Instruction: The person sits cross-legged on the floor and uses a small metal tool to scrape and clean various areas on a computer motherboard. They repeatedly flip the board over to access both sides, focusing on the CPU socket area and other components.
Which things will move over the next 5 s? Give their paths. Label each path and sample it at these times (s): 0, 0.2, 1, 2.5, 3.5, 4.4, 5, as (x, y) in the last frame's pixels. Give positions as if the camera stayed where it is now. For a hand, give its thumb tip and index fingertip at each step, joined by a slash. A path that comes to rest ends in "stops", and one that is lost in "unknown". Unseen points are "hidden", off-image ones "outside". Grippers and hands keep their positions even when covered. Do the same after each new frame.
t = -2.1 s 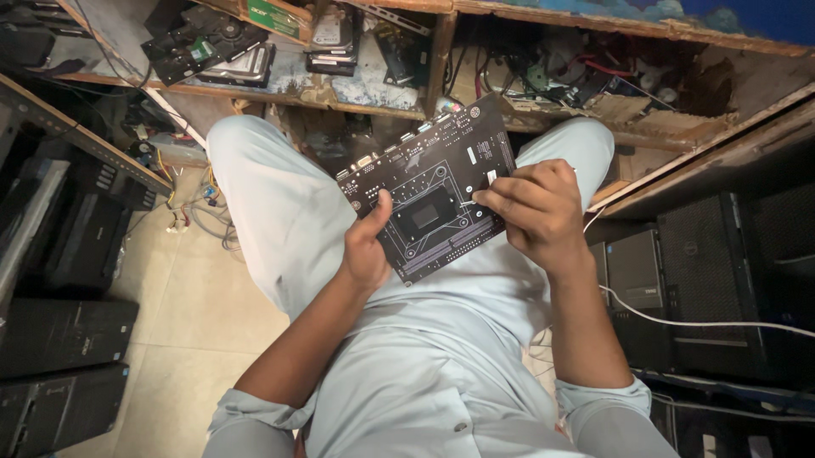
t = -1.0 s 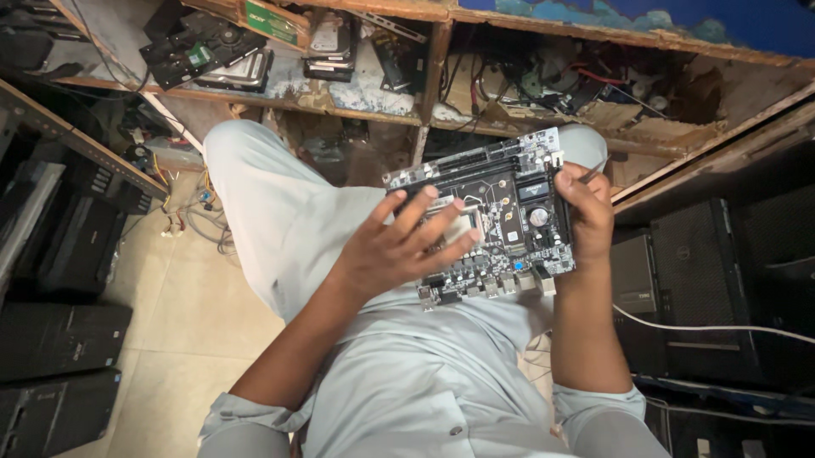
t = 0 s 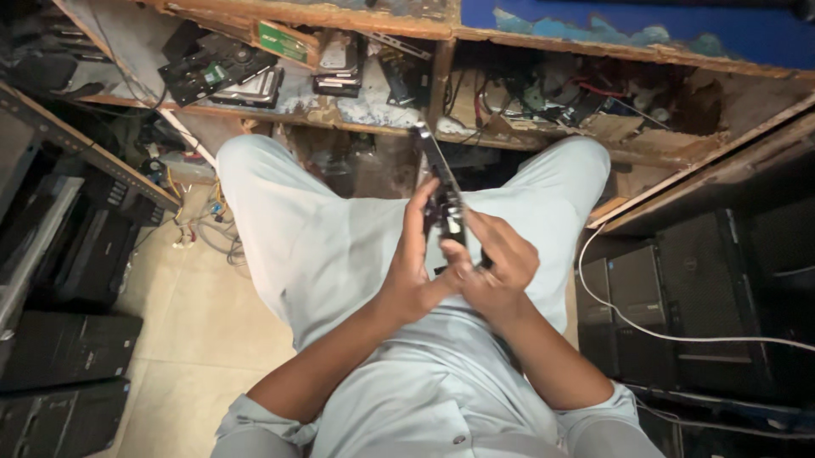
black computer motherboard: (443, 197) (445, 217) (458, 231) (470, 250) (466, 247) (469, 244) (455, 228)
metal tweezers: (457, 214) (435, 220) (464, 217) (448, 214) (439, 214) (457, 206) (469, 213)
left hand: (465, 273)/(428, 189) (404, 219)/(424, 193) (411, 223)/(421, 203) (413, 222)/(433, 208) (407, 218)/(429, 204) (400, 216)/(426, 195) (378, 210)/(406, 186)
right hand: (449, 242)/(465, 211) (416, 247)/(424, 216) (461, 228)/(461, 205) (476, 226)/(457, 208) (465, 226)/(445, 208) (476, 213)/(464, 198) (497, 221)/(475, 201)

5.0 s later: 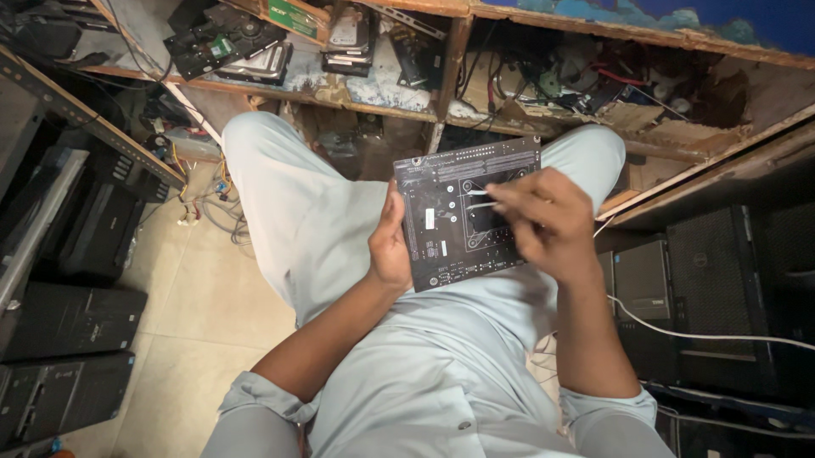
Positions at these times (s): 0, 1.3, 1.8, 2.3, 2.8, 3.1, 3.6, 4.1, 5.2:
black computer motherboard: (470, 214) (460, 209) (458, 209) (459, 209) (461, 211) (461, 209) (473, 211) (472, 195) (455, 193)
metal tweezers: (486, 198) (451, 231) (442, 237) (441, 238) (443, 239) (450, 231) (516, 165) (524, 190) hidden
left hand: (392, 192)/(420, 169) (384, 190)/(412, 166) (382, 190)/(409, 169) (385, 191)/(412, 167) (387, 191)/(413, 169) (387, 191)/(412, 167) (389, 206)/(416, 175) (480, 292)/(455, 264) (468, 247)/(453, 166)
right hand: (514, 208)/(493, 186) (486, 236)/(460, 222) (476, 242)/(448, 230) (478, 242)/(449, 231) (476, 242)/(449, 231) (485, 231)/(458, 220) (524, 176)/(528, 154) (533, 203)/(484, 181) (450, 232)/(470, 176)

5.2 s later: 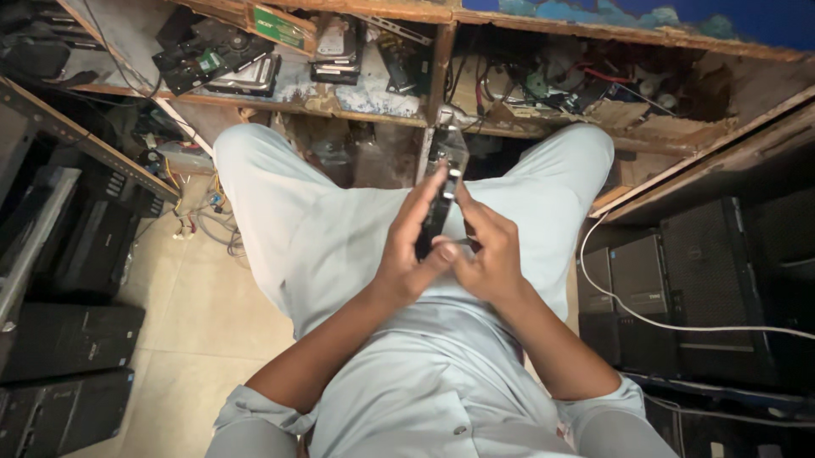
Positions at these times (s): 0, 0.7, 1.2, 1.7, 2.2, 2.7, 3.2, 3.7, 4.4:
black computer motherboard: (442, 197) (434, 193) (459, 239) (469, 241) (471, 242) (475, 245) (473, 243) stops
metal tweezers: hidden hidden (482, 188) (489, 188) (512, 192) (523, 180) (528, 178) (526, 180) (515, 175)
left hand: (455, 250)/(440, 171) (447, 242)/(424, 177) (449, 236)/(450, 193) (455, 245)/(451, 187) (456, 245)/(459, 194) (458, 250)/(466, 202) (459, 249)/(465, 199) (458, 245)/(463, 198) (455, 242)/(457, 192)
right hand: (440, 235)/(457, 180) (462, 232)/(481, 212) (483, 196)/(486, 172) (498, 196)/(491, 177) (507, 196)/(487, 183) (504, 188)/(494, 186) (502, 190)/(491, 185) (507, 195)/(489, 182) (496, 200)/(480, 190)

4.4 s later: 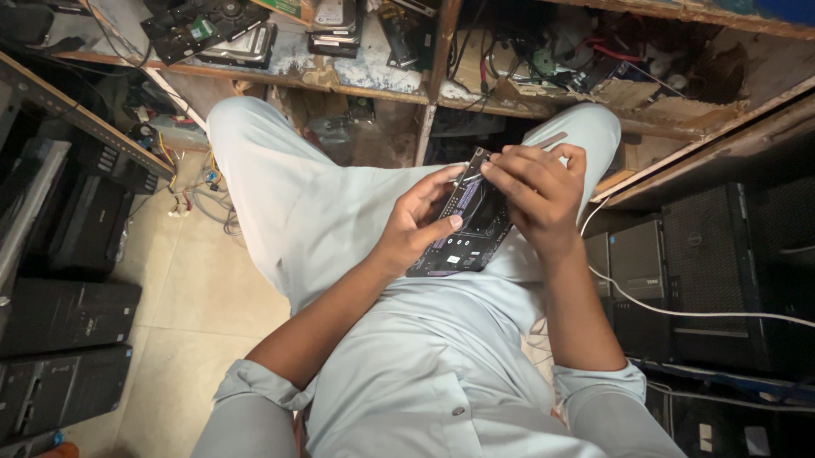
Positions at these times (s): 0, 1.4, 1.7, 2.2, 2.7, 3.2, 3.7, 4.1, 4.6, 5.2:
metal tweezers: (525, 151) (523, 155) (523, 155) (521, 156) (517, 161) (514, 168) (507, 170) (475, 178) stops
left hand: (458, 222)/(462, 170) (461, 221)/(464, 169) (461, 222)/(465, 169) (460, 222)/(464, 169) (460, 220)/(462, 169) (458, 218)/(460, 167) (459, 220)/(459, 166) (424, 185)/(460, 165) (437, 189)/(457, 163) (453, 224)/(457, 164)
right hand: (503, 177)/(487, 166) (498, 188)/(487, 171) (498, 183)/(485, 169) (490, 185)/(480, 171) (494, 186)/(481, 170) stops

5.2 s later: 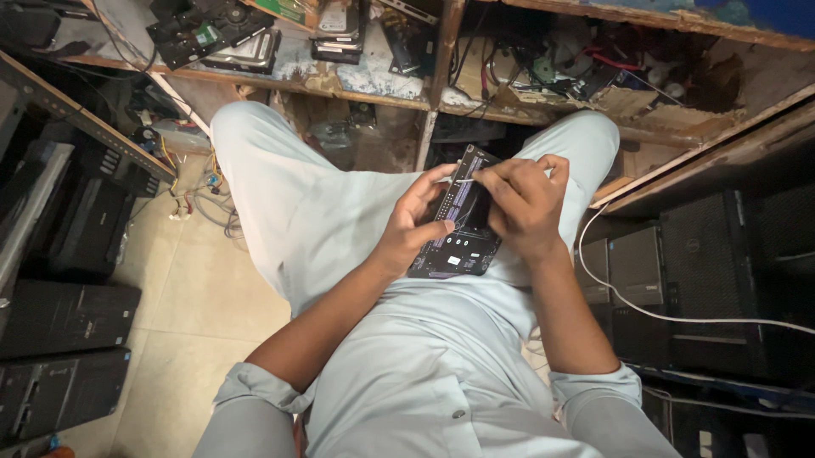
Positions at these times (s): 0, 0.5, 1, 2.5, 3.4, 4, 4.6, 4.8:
black computer motherboard: (465, 218) (466, 218) (467, 220) (469, 228) (471, 222) (478, 217) (460, 176) (457, 158)
metal tweezers: (471, 179) (486, 165) (488, 169) (489, 173) (499, 167) (513, 170) (526, 173) (530, 174)
left hand: (451, 227)/(455, 168) (451, 228)/(455, 168) (450, 232)/(457, 170) (450, 240)/(462, 182) (447, 235)/(455, 173) (460, 225)/(456, 172) (442, 214)/(430, 171) (448, 223)/(464, 209)
right hand: (495, 190)/(481, 172) (491, 173)/(495, 156) (493, 172)/(496, 163) (503, 188)/(498, 175) (511, 168)/(509, 162) (548, 166)/(540, 161) (538, 145)/(521, 158) (543, 153)/(500, 167)

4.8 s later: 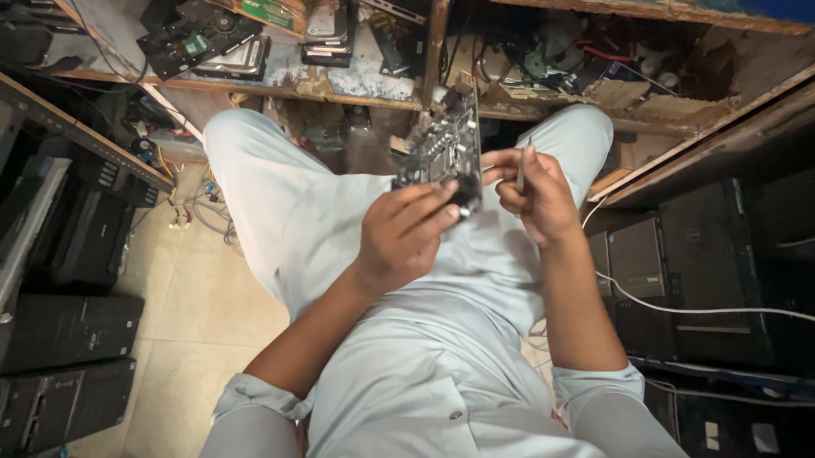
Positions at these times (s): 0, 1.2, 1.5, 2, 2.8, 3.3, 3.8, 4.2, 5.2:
black computer motherboard: (446, 159) (444, 161) (425, 170) (440, 185) (457, 195) (462, 197) (463, 198) (456, 200) (464, 195)
metal tweezers: (521, 172) (532, 171) (514, 164) (485, 152) (485, 168) (492, 167) (492, 167) (491, 166) hidden
left hand: (439, 224)/(454, 210) (435, 212)/(459, 163) (423, 209)/(422, 177) (423, 229)/(424, 201) (441, 242)/(453, 196) (442, 247)/(454, 188) (440, 250)/(452, 199) (431, 246)/(434, 205) (461, 254)/(490, 242)
right hand: (533, 150)/(491, 165) (510, 170)/(486, 151) (448, 197)/(444, 159) (482, 168)/(499, 148) (479, 175)/(494, 186) (489, 175)/(496, 187) (490, 174)/(498, 186) (486, 174)/(499, 182) (547, 140)/(518, 138)

